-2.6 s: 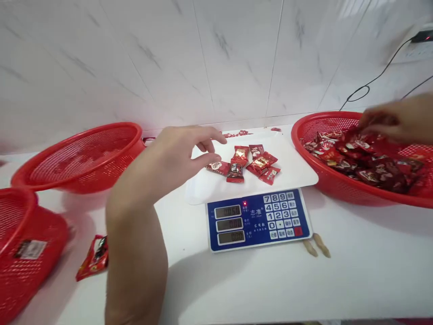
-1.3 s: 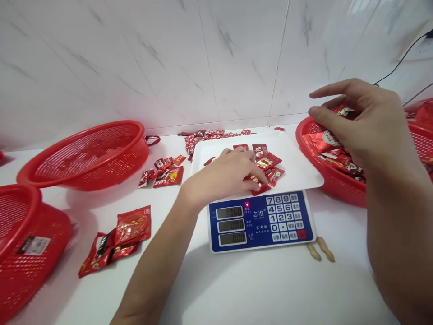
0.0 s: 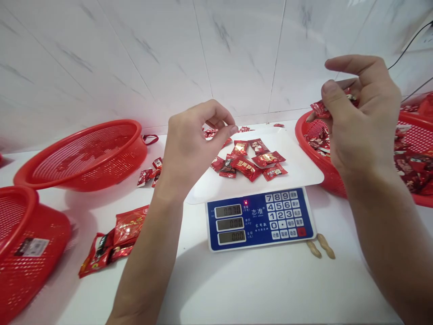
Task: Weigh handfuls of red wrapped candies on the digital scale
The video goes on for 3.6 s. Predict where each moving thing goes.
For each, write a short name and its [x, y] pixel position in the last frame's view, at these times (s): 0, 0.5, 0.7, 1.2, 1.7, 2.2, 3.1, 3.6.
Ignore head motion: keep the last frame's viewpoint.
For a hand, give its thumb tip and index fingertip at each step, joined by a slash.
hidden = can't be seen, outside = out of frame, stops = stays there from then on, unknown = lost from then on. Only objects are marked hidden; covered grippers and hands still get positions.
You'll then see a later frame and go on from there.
few red wrapped candies: [333, 105] [328, 107] [315, 125] [289, 145] [405, 95] [295, 145] hidden hidden
red candy packet with gold print: [267, 160] [267, 160] [267, 160] [264, 151] [358, 85] [274, 120] hidden hidden
left hand: [230, 128]/[231, 129] [233, 129]/[233, 131] [230, 129]/[233, 131] [228, 126]/[229, 130] [228, 129]/[229, 131] [261, 144]/[253, 121] [226, 144]/[226, 118] [246, 188]/[244, 134]
right hand: [322, 92]/[324, 66] [319, 92]/[318, 69] [278, 135]/[277, 120] [265, 156]/[265, 153] [340, 101]/[350, 86] [283, 115]/[281, 125] [371, 122]/[364, 122] [262, 178]/[255, 145]

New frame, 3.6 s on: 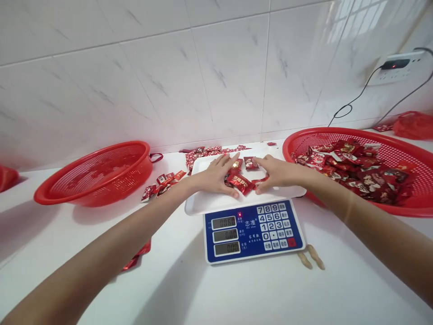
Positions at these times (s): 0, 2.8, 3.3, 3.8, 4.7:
handful of small red wrapped candies: [242, 178] [99, 235] stops
handful of assorted red candy packets: hidden [356, 124] [285, 127] [262, 149] [270, 152]
long flat pink and red packet: hidden [328, 137] [256, 131] [240, 144] [222, 162]
right hand: [254, 191]/[249, 163] [343, 135]/[340, 120] [264, 144]/[264, 130] [250, 161]/[248, 148] [256, 159]/[251, 152]

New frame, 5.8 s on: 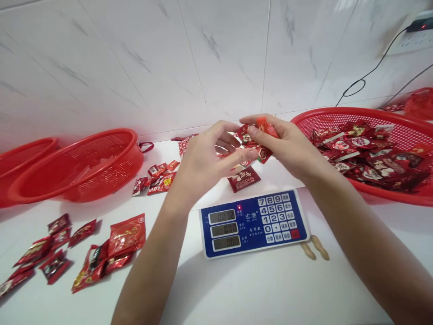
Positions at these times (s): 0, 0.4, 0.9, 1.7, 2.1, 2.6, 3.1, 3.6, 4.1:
handful of assorted red candy packets: [257, 140] [248, 143] [231, 165] [231, 165] [231, 165] [231, 165] [234, 163] [241, 167] [239, 164]
long flat pink and red packet: [237, 168] [237, 168] [237, 168] [237, 168] [237, 168] [237, 168] [209, 165] hidden hidden
orange-red candy packet: [267, 126] [261, 131] [279, 121] [289, 109] [286, 111] [285, 111] hidden hidden hidden
left hand: [255, 150]/[246, 135] [243, 143]/[241, 136] [218, 135]/[218, 127] [219, 135]/[220, 122] [223, 134]/[223, 131] [224, 137]/[225, 133] [235, 174]/[231, 138] [251, 189]/[254, 153] [242, 174]/[250, 157]
right hand: [243, 127]/[238, 124] [243, 132]/[235, 126] [259, 129]/[254, 117] [265, 115]/[255, 102] [262, 117]/[252, 105] [262, 120]/[253, 106] [340, 132]/[347, 105] [256, 177]/[246, 159] [259, 170]/[246, 159]

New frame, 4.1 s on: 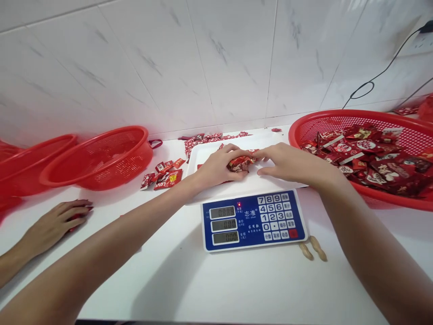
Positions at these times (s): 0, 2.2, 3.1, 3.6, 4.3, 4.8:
handful of assorted red candy packets: [240, 163] [75, 219] stops
tiny red wrapped candy: hidden [223, 149] [130, 156] hidden hidden hidden
handful of red and maroon candy packets: hidden hidden hidden [291, 135] [265, 131] [254, 143]
shiny red and gold candy packet: hidden hidden hidden hidden [261, 136] [249, 148]
right hand: [258, 170]/[246, 160] [331, 170]/[324, 160] unknown

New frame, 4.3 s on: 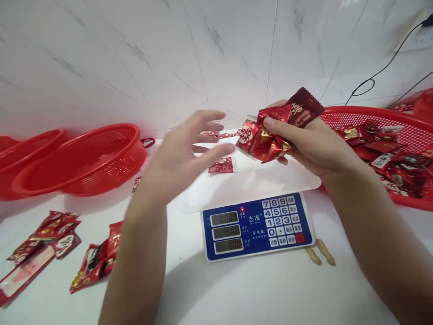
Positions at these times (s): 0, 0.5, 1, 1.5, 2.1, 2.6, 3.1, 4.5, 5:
handful of red and maroon candy packets: [277, 129] [262, 144] [285, 122] [280, 125] [271, 133] [270, 133] [244, 167] stops
shiny red and gold candy packet: [272, 135] [258, 149] [271, 131] [268, 133] [259, 139] [259, 137] [229, 142] [219, 130] [220, 131]
small orange candy: hidden hidden [251, 149] [242, 149] hidden hidden hidden [228, 148] [228, 148]
left hand: [235, 151]/[230, 126] [241, 160]/[252, 138] [249, 153]/[247, 132] [247, 153]/[257, 139] [255, 154]/[255, 143] [258, 153]/[254, 146] [223, 145]/[224, 149] [213, 136]/[213, 137] [213, 137]/[213, 138]
right hand: [258, 121]/[260, 130] [242, 137]/[243, 139] [264, 105]/[263, 119] [260, 107]/[259, 125] [252, 120]/[253, 129] [249, 124]/[248, 132] [246, 132]/[241, 140] [251, 140]/[246, 121] [256, 136]/[250, 117]

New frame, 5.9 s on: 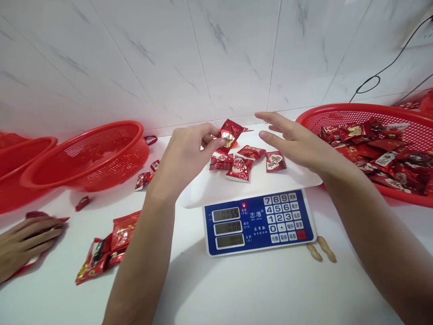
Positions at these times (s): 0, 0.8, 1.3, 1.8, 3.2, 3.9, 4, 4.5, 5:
handful of red and maroon candy packets: [246, 162] [246, 162] [246, 162] [246, 162] [258, 163] [210, 141] [214, 145] [194, 138] [128, 163]
shiny red and gold candy packet: [229, 135] [185, 138] hidden hidden hidden hidden hidden hidden hidden
small orange candy: [232, 142] [232, 142] [232, 142] [232, 142] [232, 142] [235, 142] [236, 139] [223, 137] [206, 162]
left hand: [223, 140]/[228, 142] [207, 125]/[211, 126] [195, 116]/[199, 123] [218, 125]/[222, 126] [263, 171]/[263, 164] [223, 135]/[222, 136] [228, 141]/[229, 137] [210, 135]/[207, 131] [141, 141]/[145, 134]
right hand: [257, 133]/[251, 115] [282, 107]/[271, 86] [326, 173]/[318, 156] [332, 175]/[320, 156] [337, 173]/[321, 154] [236, 146]/[234, 143] [238, 145]/[235, 147] [232, 135]/[226, 131] [223, 158]/[216, 148]

